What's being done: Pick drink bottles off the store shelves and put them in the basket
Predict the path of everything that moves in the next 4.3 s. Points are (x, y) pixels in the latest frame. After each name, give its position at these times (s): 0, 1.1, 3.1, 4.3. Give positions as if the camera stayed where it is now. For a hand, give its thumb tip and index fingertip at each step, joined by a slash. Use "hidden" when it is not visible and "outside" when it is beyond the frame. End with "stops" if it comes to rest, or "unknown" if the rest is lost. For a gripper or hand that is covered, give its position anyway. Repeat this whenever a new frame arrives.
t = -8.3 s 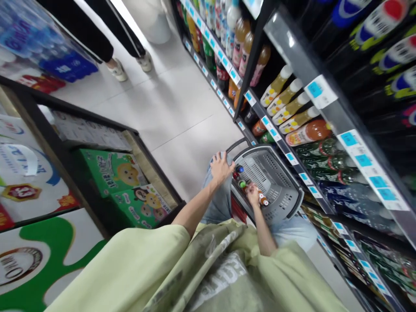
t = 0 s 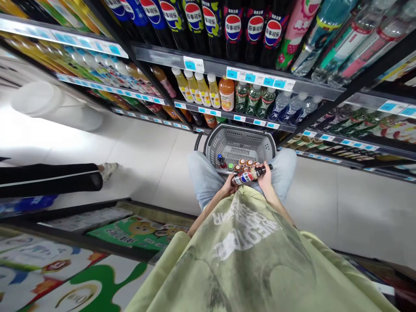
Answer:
black-label Pepsi bottle: (250, 176) (244, 152) (216, 153) (216, 153)
left hand: (232, 173)/(238, 185) (207, 163)/(195, 154) (194, 150)/(194, 152) (193, 157)/(187, 153)
right hand: (264, 160)/(262, 168) (247, 144)/(252, 147) (270, 151)/(267, 150) (277, 153)/(280, 149)

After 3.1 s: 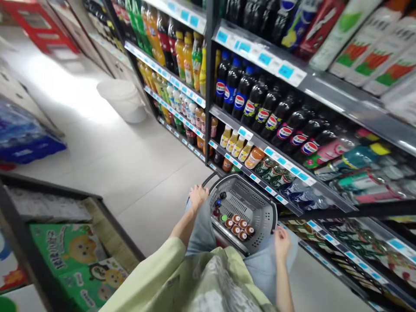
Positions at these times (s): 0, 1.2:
right hand: (277, 228)/(273, 224) (282, 233)/(285, 229)

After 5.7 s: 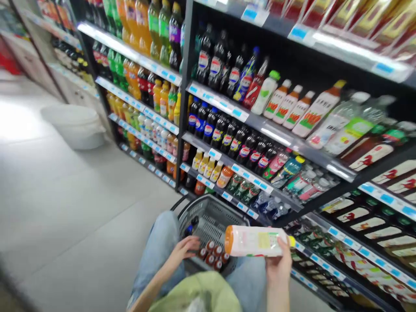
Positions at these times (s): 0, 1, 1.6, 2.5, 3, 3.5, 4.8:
large carrot juice bottle with yellow cap: (257, 242) (211, 284) (215, 277) (214, 276) (212, 275) (215, 275) (223, 244)
left hand: (195, 239)/(199, 240) (195, 276)/(197, 267) (198, 274)/(197, 277) unknown
right hand: (276, 236)/(280, 231) (238, 260)/(230, 264) (237, 258)/(235, 258) (239, 257)/(235, 257) (237, 254)/(233, 256) (238, 252)/(235, 255) (228, 237)/(233, 239)

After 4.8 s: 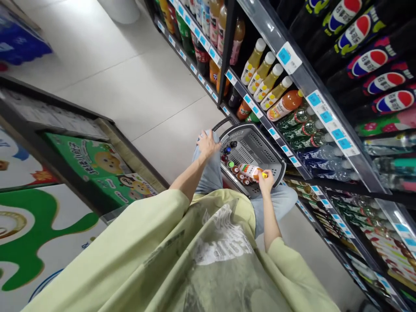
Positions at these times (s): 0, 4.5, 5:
large carrot juice bottle with yellow cap: (252, 173) hidden (227, 153)

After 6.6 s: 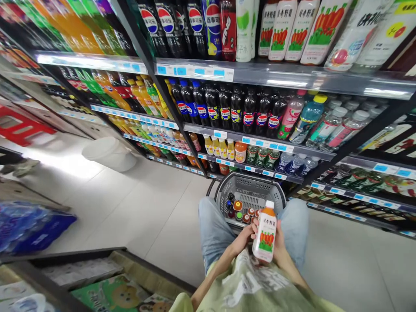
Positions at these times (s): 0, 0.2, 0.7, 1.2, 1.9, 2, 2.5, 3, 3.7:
small carrot juice bottle with white cap: (265, 233) (269, 226) (267, 224) (267, 222) (262, 227) (262, 227) (260, 224) (260, 229) (262, 233)
left hand: (256, 227)/(260, 233) (257, 229)/(262, 225) (263, 251)/(258, 222) (265, 249)/(259, 223) (248, 233)/(250, 223) (248, 236)/(249, 223) (254, 238)/(250, 226) unknown
right hand: (271, 222)/(258, 215) (283, 218)/(268, 211) (280, 216)/(269, 212) (280, 215)/(270, 208) (279, 216)/(274, 210) (278, 216)/(274, 210) (276, 215)/(273, 210) (273, 215)/(274, 214) (277, 219)/(276, 217)

